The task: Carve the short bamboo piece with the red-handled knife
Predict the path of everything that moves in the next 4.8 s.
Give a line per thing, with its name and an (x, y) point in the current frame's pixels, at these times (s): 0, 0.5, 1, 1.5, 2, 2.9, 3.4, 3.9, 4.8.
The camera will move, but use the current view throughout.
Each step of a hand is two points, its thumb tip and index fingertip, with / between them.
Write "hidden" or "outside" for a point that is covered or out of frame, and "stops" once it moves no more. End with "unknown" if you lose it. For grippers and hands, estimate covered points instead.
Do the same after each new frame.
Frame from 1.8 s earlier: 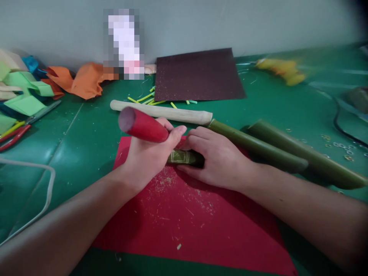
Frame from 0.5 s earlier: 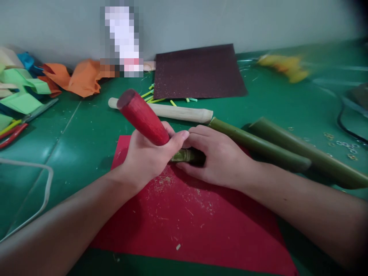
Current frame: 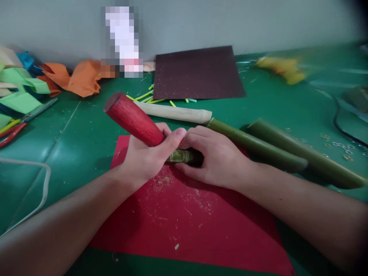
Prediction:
red-handled carving knife: (143, 127) (148, 127) (144, 132) (145, 137) (146, 134) (143, 130) (139, 135) (140, 135) (143, 134)

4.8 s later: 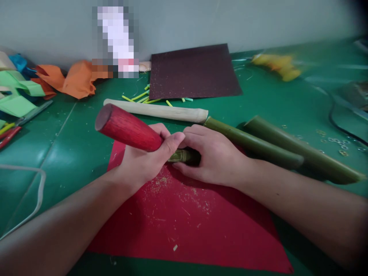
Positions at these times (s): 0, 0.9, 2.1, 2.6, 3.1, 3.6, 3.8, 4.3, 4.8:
red-handled carving knife: (138, 135) (146, 131) (152, 125) (143, 126) (148, 128) (135, 128) (138, 132) (137, 131) (142, 137)
left hand: (182, 134)/(170, 149) (186, 135)/(173, 148) (186, 133)/(175, 144) (184, 131)/(171, 148) (185, 137)/(173, 148) (177, 128)/(167, 144) (180, 134)/(168, 151) (181, 132)/(170, 144) (186, 139)/(171, 155)

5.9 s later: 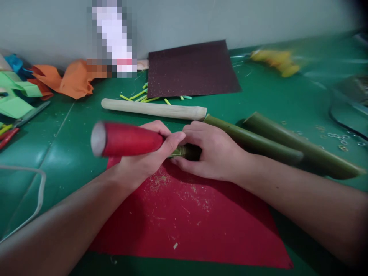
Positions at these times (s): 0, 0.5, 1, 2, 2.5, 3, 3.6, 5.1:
red-handled carving knife: (137, 142) (139, 139) (134, 133) (141, 130) (144, 135) (137, 132) (143, 133) (140, 130)
left hand: (179, 133)/(171, 146) (183, 139)/(171, 156) (175, 129)/(166, 144) (179, 129)/(171, 143) (184, 136)/(172, 151) (177, 127)/(169, 141) (184, 134)/(171, 148) (183, 132)/(170, 147)

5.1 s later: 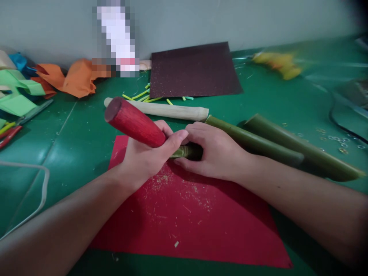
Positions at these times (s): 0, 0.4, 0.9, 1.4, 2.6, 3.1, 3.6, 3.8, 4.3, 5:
red-handled carving knife: (143, 129) (139, 136) (137, 126) (146, 127) (132, 126) (141, 135) (137, 135) (143, 135) (137, 131) (143, 133)
left hand: (186, 131)/(172, 146) (184, 134)/(170, 152) (178, 131)/(165, 151) (184, 131)/(173, 144) (176, 127)/(168, 146) (179, 128)/(171, 141) (181, 132)/(169, 152) (182, 135)/(173, 152) (178, 127)/(170, 142) (182, 130)/(172, 145)

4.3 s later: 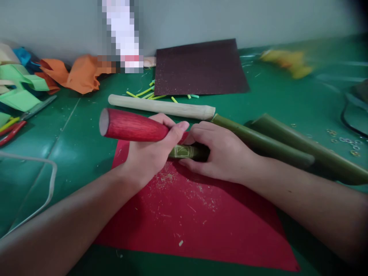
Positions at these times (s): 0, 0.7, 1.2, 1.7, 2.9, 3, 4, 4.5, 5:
red-handled carving knife: (143, 129) (149, 131) (153, 129) (149, 127) (156, 127) (151, 135) (150, 131) (158, 127) (152, 132)
short green bamboo piece: (183, 152) (186, 153) (187, 152) (187, 153) (188, 151) (184, 152) (183, 152) (192, 153) (186, 153)
left hand: (185, 126)/(176, 141) (189, 129)/(178, 144) (192, 134)/(181, 145) (193, 132)/(179, 150) (192, 128)/(179, 142) (189, 126)/(177, 140) (191, 128)/(180, 140) (199, 136)/(182, 148) (191, 130)/(180, 143)
right hand: (184, 158)/(188, 151) (185, 158)/(187, 150) (184, 157)/(194, 151) (184, 158)/(188, 151) (184, 157)/(186, 149) (184, 157)/(186, 150) (184, 158)/(186, 150) (185, 157)/(199, 152) (184, 159)/(185, 150)

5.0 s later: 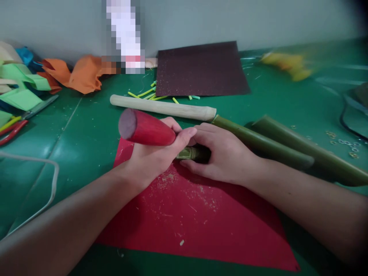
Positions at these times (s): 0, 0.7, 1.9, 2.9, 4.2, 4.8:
red-handled carving knife: (154, 132) (153, 134) (155, 131) (145, 134) (147, 145) (139, 129)
left hand: (193, 130)/(182, 143) (195, 131)/(184, 143) (197, 135)/(180, 151) (189, 125)/(177, 150) (179, 136)/(178, 152) (166, 129)/(176, 137)

